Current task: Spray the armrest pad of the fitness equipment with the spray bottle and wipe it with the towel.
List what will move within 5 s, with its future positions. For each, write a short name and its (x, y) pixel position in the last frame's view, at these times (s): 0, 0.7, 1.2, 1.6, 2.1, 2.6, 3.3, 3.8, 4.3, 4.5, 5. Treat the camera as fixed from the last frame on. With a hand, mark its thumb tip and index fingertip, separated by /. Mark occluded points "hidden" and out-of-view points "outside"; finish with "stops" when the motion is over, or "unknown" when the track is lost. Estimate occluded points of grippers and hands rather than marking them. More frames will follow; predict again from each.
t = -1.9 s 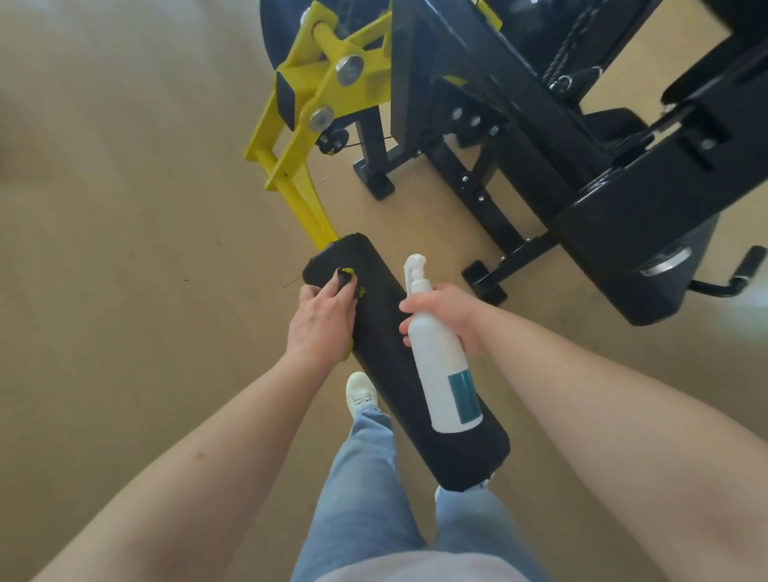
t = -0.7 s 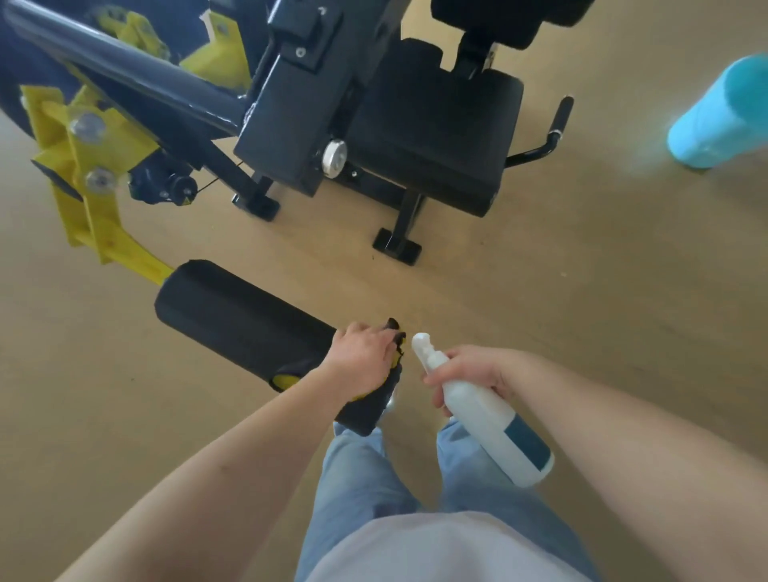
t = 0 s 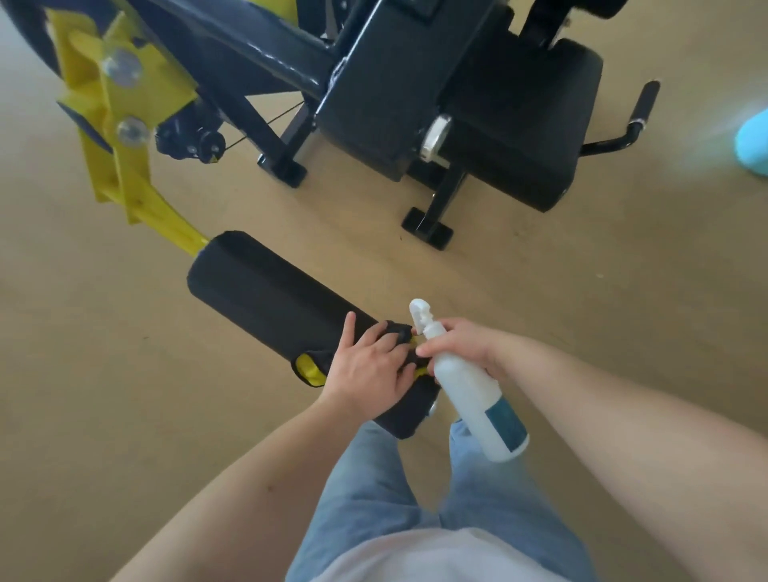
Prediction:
white spray bottle with teal label: (473, 390) (384, 345) (391, 350) (431, 372) (527, 405) (437, 383) (324, 334) (326, 335) (420, 365) (500, 378) (637, 383)
yellow and black towel: (354, 360) (236, 254) (236, 238) (308, 326) (391, 393) (361, 342) (220, 248) (245, 264) (337, 324) (413, 372) (506, 364)
left hand: (410, 363)/(404, 356) (240, 236)/(240, 234) (238, 230)/(244, 227) (349, 293)/(351, 296) (468, 381)/(458, 384) (369, 337)/(370, 327) (168, 233)/(180, 229) (243, 278)/(236, 248) (349, 336)/(332, 326) (424, 380)/(408, 367) (508, 353)/(500, 350)
right hand: (417, 354)/(415, 341) (325, 317)/(337, 307) (337, 317)/(349, 302) (383, 337)/(388, 319) (475, 367)/(471, 347) (387, 354)/(380, 337) (273, 311)/(268, 285) (275, 314)/(272, 301) (366, 338)/(354, 318) (441, 353)/(423, 318) (581, 339)/(577, 315)

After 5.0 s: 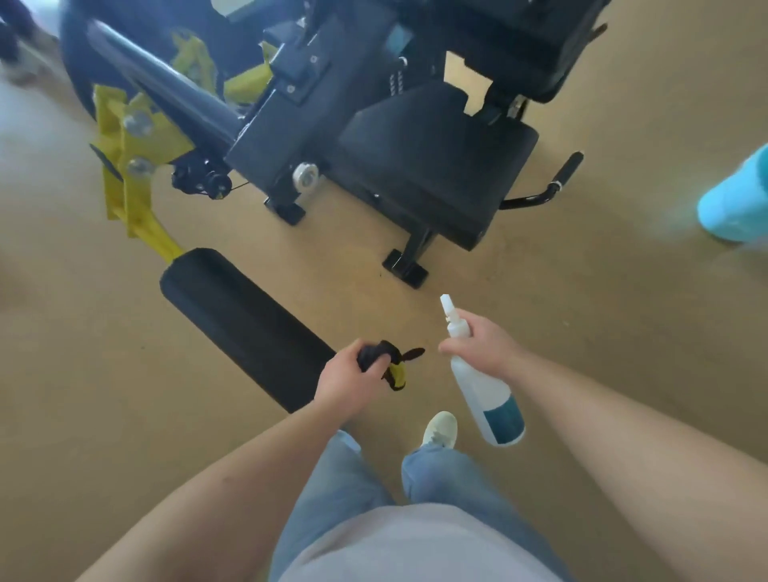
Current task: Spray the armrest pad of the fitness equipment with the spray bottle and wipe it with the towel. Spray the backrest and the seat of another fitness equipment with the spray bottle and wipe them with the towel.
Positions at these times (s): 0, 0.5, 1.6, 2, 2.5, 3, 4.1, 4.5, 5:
white spray bottle with teal label: (482, 383) (624, 385) outside outside outside outside outside outside outside
yellow and black towel: (385, 362) (573, 319) outside outside outside outside outside outside outside
left hand: (387, 352)/(384, 351) (592, 308)/(584, 300) outside outside outside outside outside outside outside
right hand: (442, 343)/(439, 323) (591, 343)/(582, 304) outside outside outside outside outside outside outside

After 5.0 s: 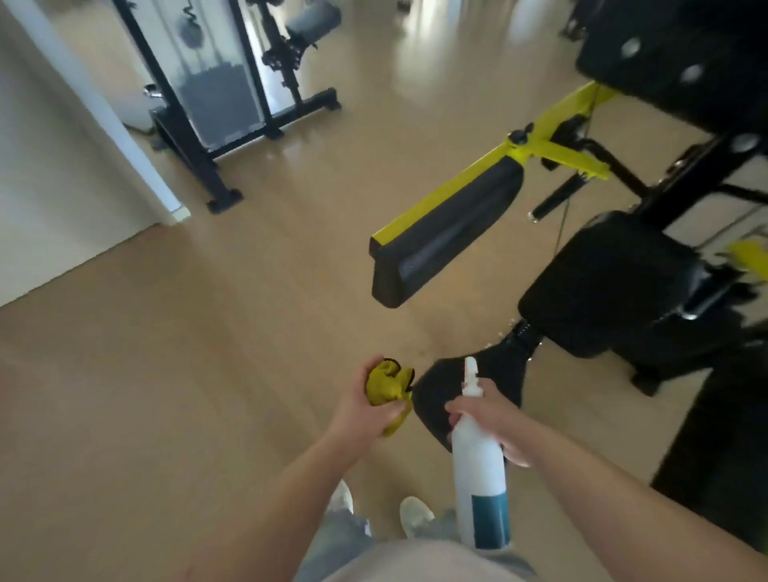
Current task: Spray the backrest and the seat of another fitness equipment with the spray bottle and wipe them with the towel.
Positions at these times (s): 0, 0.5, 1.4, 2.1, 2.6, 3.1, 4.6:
white spray bottle with teal label: (479, 466) (497, 482) (543, 394) (494, 422) (551, 392) (548, 350) (556, 399)
yellow and black towel: (390, 389) (462, 372) (507, 314) (511, 321) (526, 311) (526, 286) (494, 308)
left hand: (408, 403)/(386, 359) (475, 377)/(471, 348) (522, 308)/(517, 289) (523, 318)/(532, 308) (544, 305)/(539, 283) (544, 285)/(535, 254) (513, 298)/(505, 281)
right hand: (440, 410)/(459, 386) (500, 422)/(513, 419) (543, 349)/(562, 334) (479, 385)/(500, 372) (550, 335)/(578, 325) (557, 297)/(574, 294) (576, 342)/(585, 346)

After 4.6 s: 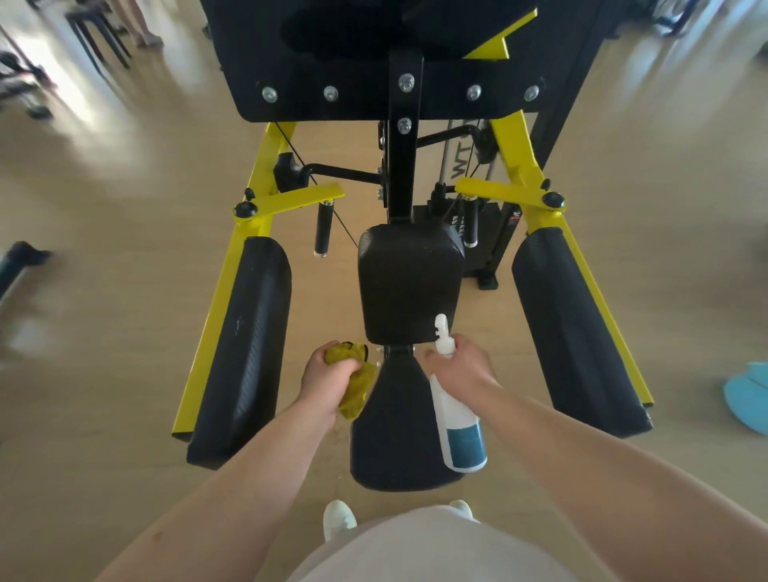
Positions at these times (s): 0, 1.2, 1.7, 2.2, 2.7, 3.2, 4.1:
white spray bottle with teal label: (455, 406) (452, 385) (427, 347) (463, 343) (491, 346) (471, 346) (478, 380)
yellow and black towel: (352, 374) (373, 296) (332, 242) (388, 223) (438, 226) (403, 286) (428, 246)
left hand: (359, 355)/(341, 341) (384, 294)/(353, 268) (318, 226)/(295, 215) (436, 233)/(440, 213) (471, 245)/(471, 223) (410, 315)/(435, 273) (424, 288)/(457, 245)
right hand: (429, 347)/(438, 344) (422, 338)/(430, 320) (394, 289)/(402, 286) (438, 284)/(451, 270) (468, 292)/(481, 279) (455, 292)/(467, 281) (458, 325)/(473, 317)

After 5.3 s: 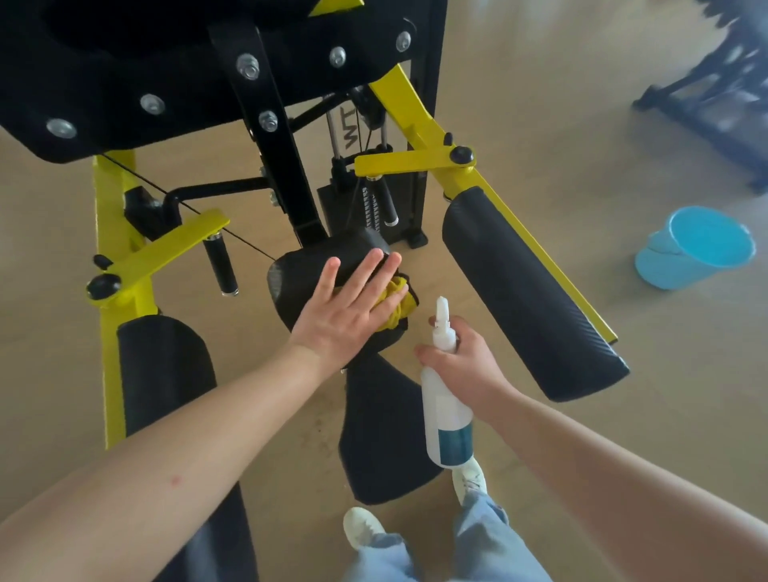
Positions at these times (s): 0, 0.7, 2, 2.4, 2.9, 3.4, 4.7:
white spray bottle with teal label: (445, 396) (479, 443) (437, 436) (442, 446) (425, 435) (423, 442) (431, 438)
yellow and black towel: (384, 300) (400, 353) (363, 347) (372, 362) (324, 299) (329, 365) (329, 375)
left hand: (353, 315)/(396, 273) (385, 358)/(410, 332) (353, 355)/(372, 325) (358, 383)/(375, 345) (298, 315)/(299, 269) (330, 385)/(318, 346) (338, 371)/(326, 358)
right hand: (413, 345)/(429, 320) (442, 395)/(451, 369) (403, 400)/(408, 378) (407, 410)/(411, 384) (390, 404)/(390, 378) (385, 414)/(385, 386) (394, 402)/(399, 377)

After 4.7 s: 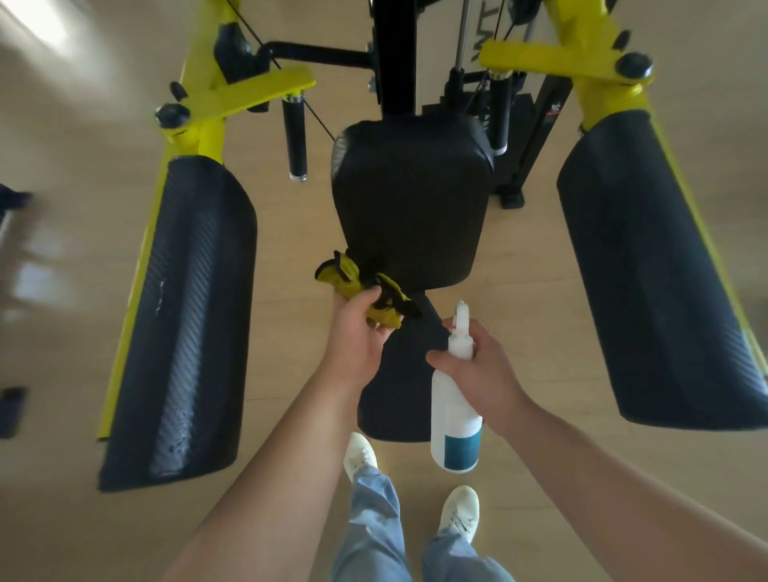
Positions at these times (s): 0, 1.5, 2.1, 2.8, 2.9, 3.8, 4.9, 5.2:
white spray bottle with teal label: (456, 400) (476, 420) (482, 424) (439, 407) (428, 403) (443, 346) (374, 402) (366, 374)
yellow and black towel: (368, 292) (442, 297) (449, 294) (371, 325) (355, 326) (330, 341) (251, 465) (246, 430)
left hand: (379, 290)/(372, 274) (373, 294)/(432, 278) (406, 288)/(445, 266) (371, 342)/(391, 314) (360, 341)/(378, 308) (341, 344)/(306, 313) (271, 486)/(227, 462) (268, 463)/(215, 425)
right hand: (429, 346)/(443, 322) (454, 376)/(470, 351) (460, 376)/(475, 352) (408, 366)/(412, 346) (391, 360)/(395, 340) (390, 342)/(354, 292) (284, 411)/(265, 396) (272, 387)/(246, 368)

